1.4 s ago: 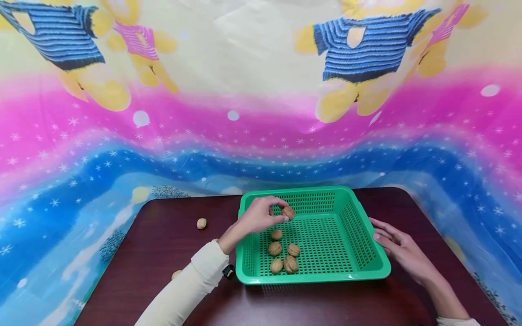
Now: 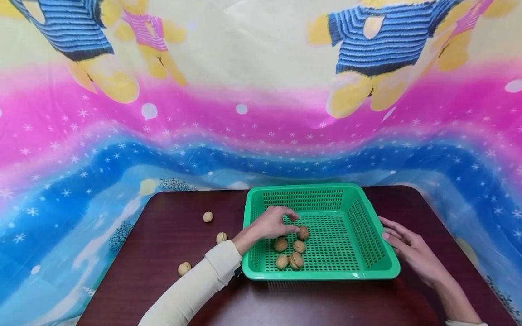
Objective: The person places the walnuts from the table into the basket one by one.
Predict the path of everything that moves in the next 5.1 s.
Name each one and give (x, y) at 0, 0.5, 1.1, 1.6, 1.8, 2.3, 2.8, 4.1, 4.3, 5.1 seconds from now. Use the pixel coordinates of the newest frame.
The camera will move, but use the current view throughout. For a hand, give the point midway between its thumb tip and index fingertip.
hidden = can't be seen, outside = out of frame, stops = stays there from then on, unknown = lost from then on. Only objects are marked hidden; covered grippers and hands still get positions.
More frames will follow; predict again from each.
light tan walnut: (208, 216) (208, 216) (208, 216) (208, 216) (207, 217) (208, 217) (210, 209) (304, 223) (311, 234) (311, 247)
left hand: (303, 226) (296, 209) (234, 200) (208, 207) (205, 210) (209, 218) (212, 209) (308, 225) (314, 235) (314, 249)

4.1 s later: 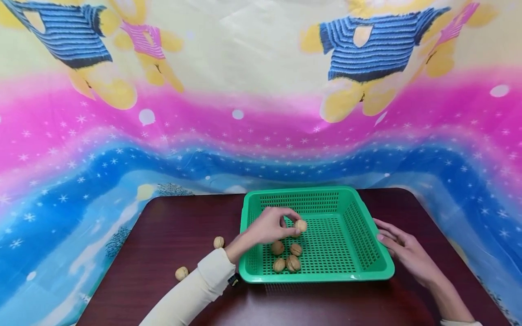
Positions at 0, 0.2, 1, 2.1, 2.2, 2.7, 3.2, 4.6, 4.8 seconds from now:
light tan walnut: (300, 225) (307, 236) (307, 249) (303, 256) stops
light tan walnut: (181, 273) (181, 273) (181, 273) (181, 273) (181, 273) (181, 273) (181, 273) (185, 262) (191, 253)
left hand: (304, 228) (310, 238) (310, 251) (271, 222) (256, 221) (207, 240) (187, 253) (191, 261) (197, 252)

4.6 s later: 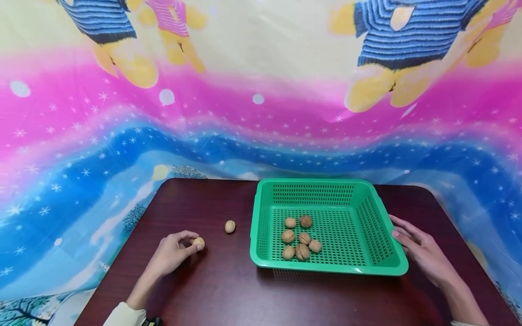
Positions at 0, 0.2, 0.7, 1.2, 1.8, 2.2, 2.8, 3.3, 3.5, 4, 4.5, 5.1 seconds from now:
light tan walnut: (198, 244) (205, 236) (237, 216) (272, 206) (304, 209) (314, 219) (314, 223) (327, 245) stops
left hand: (203, 243) (210, 235) (242, 215) (278, 205) (310, 209) (321, 221) (321, 225) (316, 214) (302, 203) (260, 199) (239, 217) (233, 227)

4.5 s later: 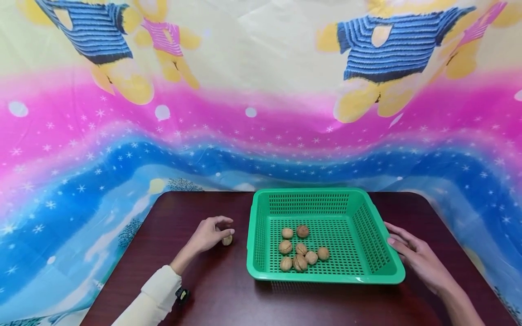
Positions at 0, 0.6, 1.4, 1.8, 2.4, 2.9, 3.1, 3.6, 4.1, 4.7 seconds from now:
light tan walnut: (227, 239) (227, 238) (230, 228) (236, 216) (261, 211) (287, 216) (294, 219) (306, 227) (311, 232) (331, 243)
left hand: (236, 227) (230, 238) (233, 228) (239, 217) (265, 211) (290, 217) (296, 221) (309, 229) (316, 237) (314, 231)

